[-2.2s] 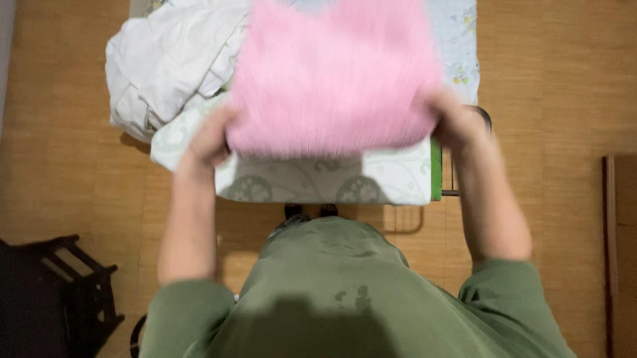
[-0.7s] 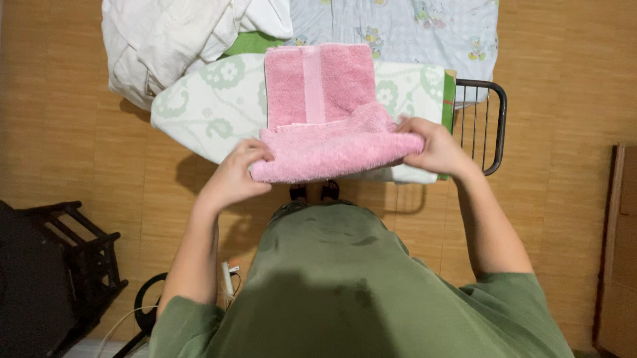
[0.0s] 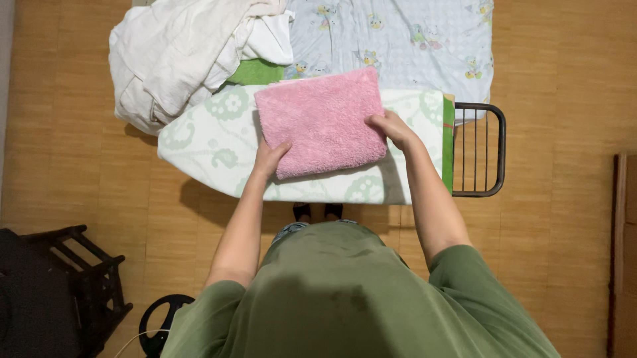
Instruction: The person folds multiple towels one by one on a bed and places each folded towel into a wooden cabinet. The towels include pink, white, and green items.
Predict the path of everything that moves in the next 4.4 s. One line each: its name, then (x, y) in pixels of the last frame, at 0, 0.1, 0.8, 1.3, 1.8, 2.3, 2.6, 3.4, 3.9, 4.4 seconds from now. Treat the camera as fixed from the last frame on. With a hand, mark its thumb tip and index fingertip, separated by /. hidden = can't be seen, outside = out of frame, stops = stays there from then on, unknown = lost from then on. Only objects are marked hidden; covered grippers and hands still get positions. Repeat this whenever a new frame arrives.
pink towel: (321, 123) (322, 115) (321, 113) (319, 120) (384, 152) outside outside outside outside outside
left hand: (290, 143)/(274, 126) (290, 137)/(274, 120) (279, 129)/(266, 134) (280, 133)/(265, 144) (334, 131)/(336, 130) (504, 300)/(489, 285) outside outside outside outside
right hand: (371, 121)/(369, 118) (381, 114)/(375, 110) (366, 114)/(377, 100) (369, 115)/(382, 118) (426, 163)/(412, 165) outside outside outside outside outside

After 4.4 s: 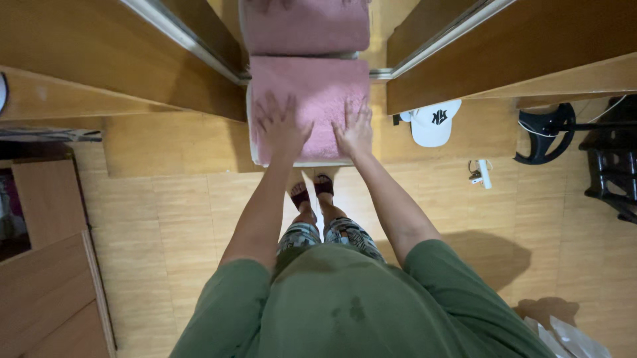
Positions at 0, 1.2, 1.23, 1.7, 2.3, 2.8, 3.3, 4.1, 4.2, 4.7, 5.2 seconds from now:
pink towel: (310, 107) (342, 156) (342, 156) hidden hidden hidden hidden hidden hidden hidden hidden
left hand: (311, 124)/(289, 95) (470, 250)/(476, 246) (478, 259)/(483, 256) outside outside outside outside outside outside outside outside
right hand: (332, 124)/(346, 98) (481, 272)/(479, 267) (488, 283)/(487, 278) outside outside outside outside outside outside outside outside

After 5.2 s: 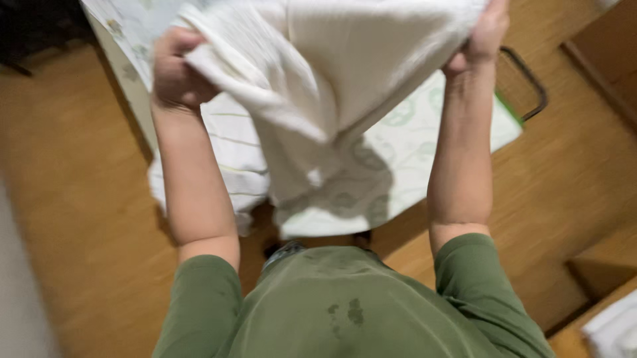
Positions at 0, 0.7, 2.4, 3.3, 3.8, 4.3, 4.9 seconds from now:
plain white towel: (328, 75) (385, 114) (373, 48) (403, 61) (408, 151) (389, 143) (416, 22)
left hand: (197, 35)/(235, 20) (283, 121)/(284, 117) (250, 63)/(253, 59) (289, 146)/(285, 147) (319, 196)/(310, 189) (287, 160)/(279, 164) (315, 134)/(318, 141)
right hand: outside (529, 36)/(521, 41) outside outside (534, 74)/(519, 58) (492, 63)/(482, 51) outside

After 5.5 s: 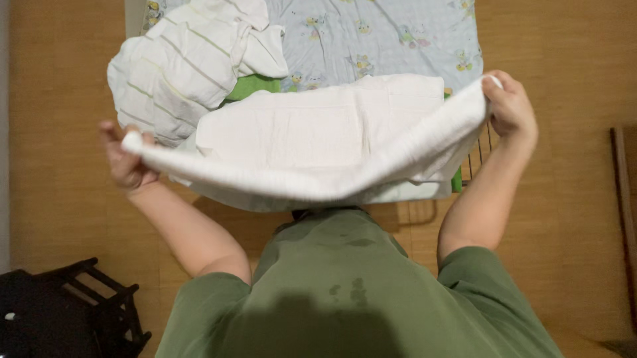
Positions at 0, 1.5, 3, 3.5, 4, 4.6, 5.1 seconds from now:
plain white towel: (318, 144) (322, 160) (335, 151) (330, 162) (328, 150) (335, 155) (315, 151)
left hand: (140, 152)/(112, 127) (308, 116)/(314, 98) (241, 141)/(231, 131) (272, 176)/(267, 165) (222, 148)/(211, 143) (221, 170)/(226, 161) (154, 131)/(155, 125)
right hand: (486, 81)/(480, 81) (394, 103)/(382, 84) (477, 69)/(488, 61) (365, 137)/(375, 126) (429, 86)/(431, 77) (448, 121)/(446, 111) (497, 84)/(496, 78)

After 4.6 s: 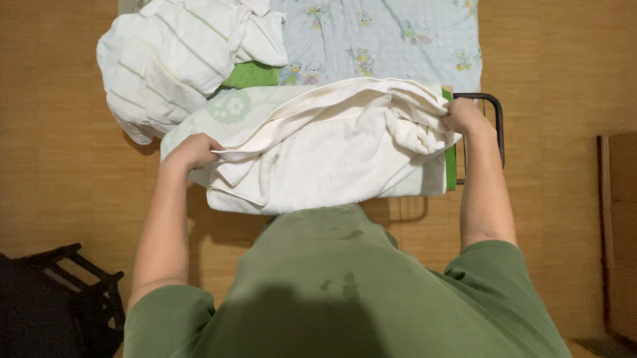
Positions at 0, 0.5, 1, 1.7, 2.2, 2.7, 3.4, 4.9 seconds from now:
plain white towel: (333, 147) (314, 142) (325, 127) (319, 138) (321, 94) (314, 80) (315, 134) (311, 116)
left hand: (216, 158)/(221, 148) (148, 112)/(148, 107) (128, 94)/(123, 81) (202, 116)/(201, 102) (161, 37)/(172, 16) (156, 32)/(162, 0) (213, 139)/(210, 137) (145, 144)/(138, 122)
right hand: (447, 119)/(446, 109) (499, 83)/(499, 78) (538, 50)/(539, 38) (449, 123)/(447, 99) (485, 5)/outside (516, 1)/outside (418, 122)/(421, 116) (493, 133)/(484, 123)

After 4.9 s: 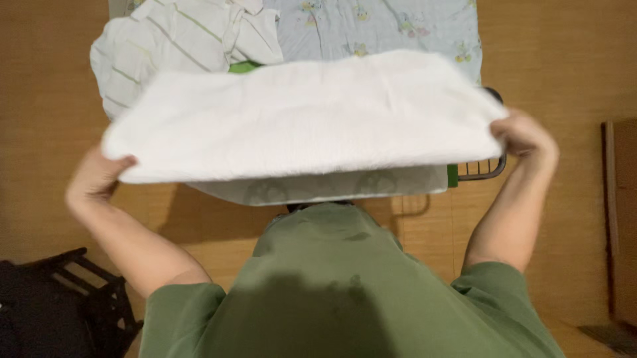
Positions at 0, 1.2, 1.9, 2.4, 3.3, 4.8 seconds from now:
plain white towel: (309, 119) (328, 147) (346, 150) (346, 152) (326, 145) (332, 27)
left hand: (141, 154)/(133, 132) (380, 90)/(377, 80) (427, 105)/(428, 98) (427, 99)/(428, 83) (341, 115)/(341, 91) (182, 7)/outside
right hand: (495, 129)/(485, 119) (422, 169)/(431, 163) (440, 190)/(438, 196) (434, 188)/(441, 196) (340, 196)/(338, 195) outside

